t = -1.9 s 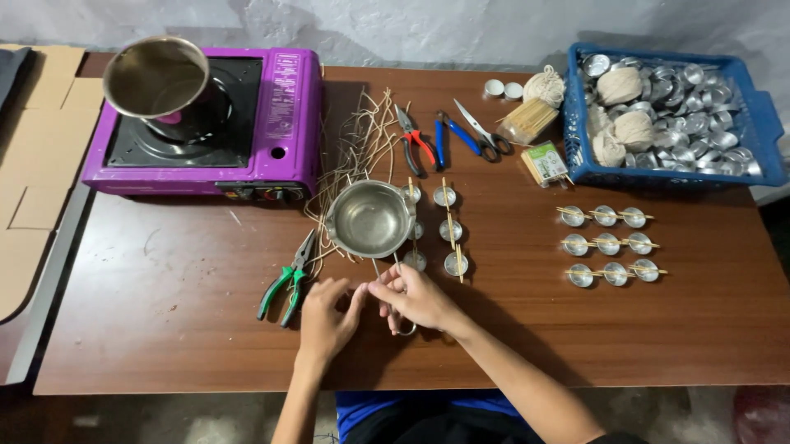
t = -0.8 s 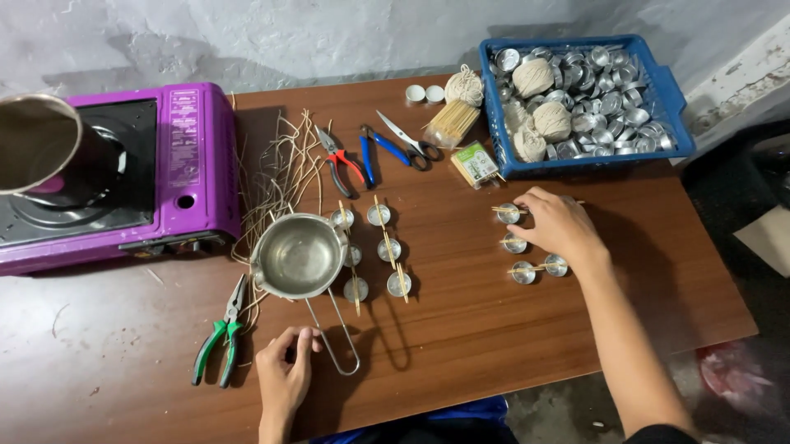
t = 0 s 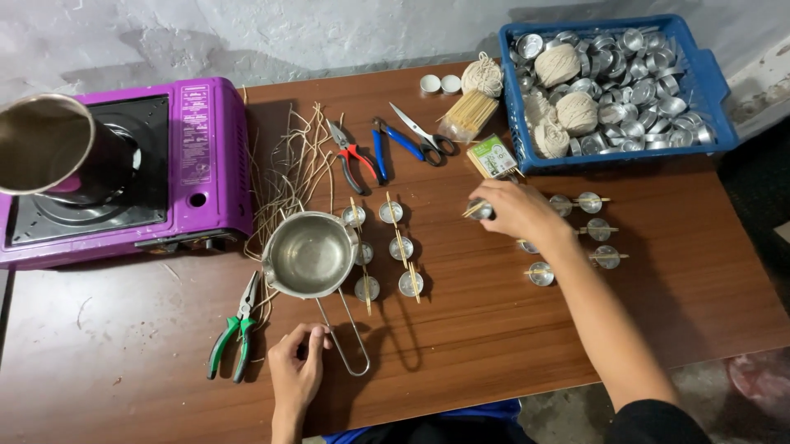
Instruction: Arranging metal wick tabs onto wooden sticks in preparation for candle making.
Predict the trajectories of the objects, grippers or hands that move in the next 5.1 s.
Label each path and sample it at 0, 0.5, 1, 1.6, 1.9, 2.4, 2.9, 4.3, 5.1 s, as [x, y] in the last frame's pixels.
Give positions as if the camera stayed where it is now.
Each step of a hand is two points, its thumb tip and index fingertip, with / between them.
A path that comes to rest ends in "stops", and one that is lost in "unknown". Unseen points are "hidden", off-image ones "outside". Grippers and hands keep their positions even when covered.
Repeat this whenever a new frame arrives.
tealight tin with wooden sticks: [481, 210] [432, 209] [431, 207] [423, 203] stops
left hand: [320, 326]/[331, 336] [327, 328]/[339, 332] [339, 328]/[352, 352] [334, 326]/[350, 341] [334, 327]/[350, 343] [334, 327]/[348, 349] [334, 328]/[347, 352] [300, 333]/[296, 364] [295, 327]/[304, 355]
right hand: [485, 223]/[471, 200] [457, 215]/[417, 194] [437, 222]/[441, 199] [431, 216]/[432, 202] [430, 216]/[430, 199] [417, 234]/[429, 176] [417, 225]/[416, 186] [363, 318]/[354, 309] [310, 307]/[318, 323]

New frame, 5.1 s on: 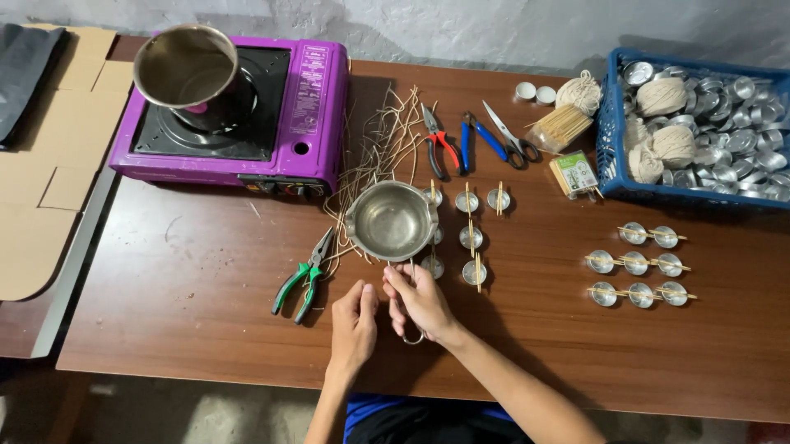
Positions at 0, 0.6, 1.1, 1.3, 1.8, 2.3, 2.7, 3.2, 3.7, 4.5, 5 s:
steel pouring pot with wire handle: [391, 222] [401, 211] [519, 184] [551, 189] [565, 189] [557, 186] [555, 186] [555, 185] [555, 184] [553, 175] [525, 126]
left hand: [367, 285]/[370, 313] [371, 279]/[381, 302] [397, 246]/[395, 263] [411, 217]/[407, 228] [402, 207]/[393, 218] [401, 213]/[395, 220] stops
right hand: [385, 270]/[388, 287] [403, 269]/[406, 271] [517, 244]/[515, 243] [544, 245]/[543, 244] [556, 237]/[558, 239] [549, 233]/[551, 236] [546, 233]/[548, 237] [545, 233]/[548, 236] [545, 233]/[548, 236] [546, 222]/[550, 226] [524, 169]/[532, 173]

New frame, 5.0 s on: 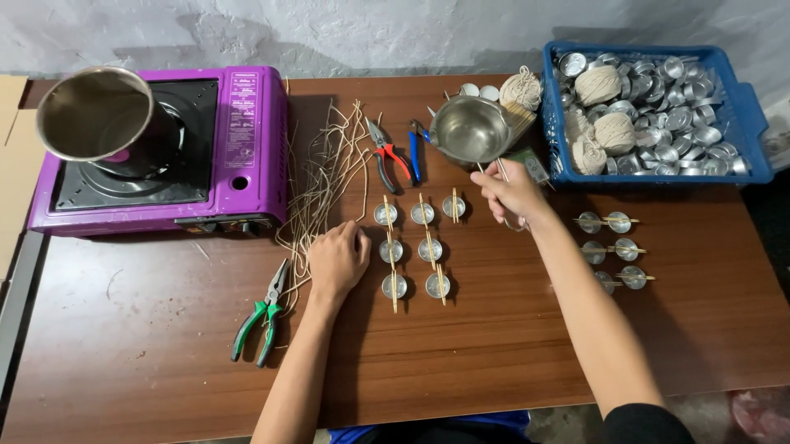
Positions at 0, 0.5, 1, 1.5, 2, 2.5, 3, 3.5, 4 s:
tealight tin with wooden sticks: [575, 255] [575, 255] [575, 255] [575, 255] [575, 255] [583, 263] [593, 260] [479, 270] [458, 263]
right hand: [474, 175]/[483, 178] [473, 169]/[482, 171] [477, 169]/[480, 174] [515, 162]/[500, 191] [597, 249]/[603, 241] [561, 274]/[568, 249] [576, 269]/[576, 244] [495, 269]/[475, 249] [479, 259]/[457, 248]

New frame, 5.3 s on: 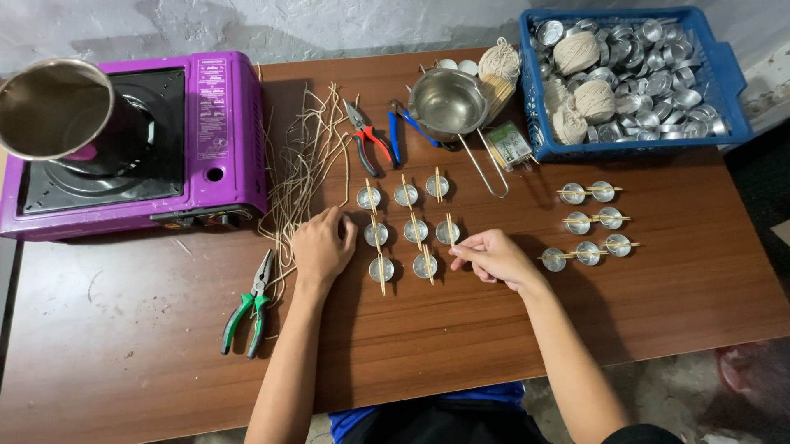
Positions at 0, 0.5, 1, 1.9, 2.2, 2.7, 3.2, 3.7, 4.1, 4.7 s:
right hand: [454, 249]/[453, 253] [456, 247]/[453, 255] [459, 239]/[454, 248] [459, 235]/[456, 244] [455, 241]/[452, 245] [454, 244]/[451, 248] [456, 243]/[451, 245] [511, 212]/[509, 209] [474, 153]/[471, 155] [466, 146]/[469, 150]

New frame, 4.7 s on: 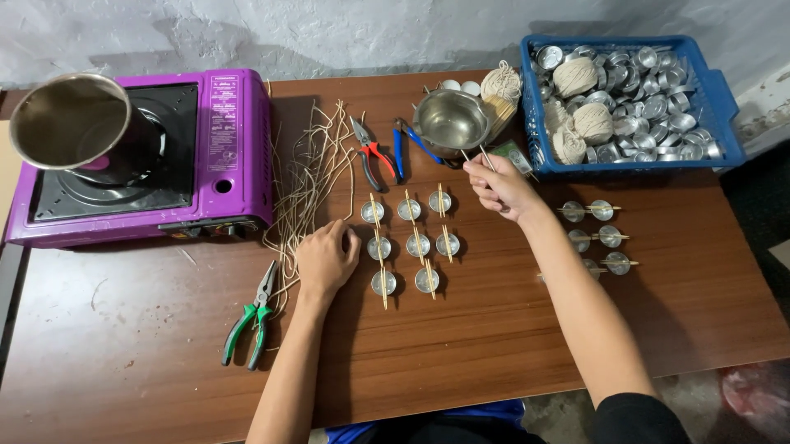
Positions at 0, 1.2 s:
steel pouring pot with wire handle: [452, 121] [503, 210]
right hand: [467, 164]/[470, 168] [520, 273]/[520, 274]

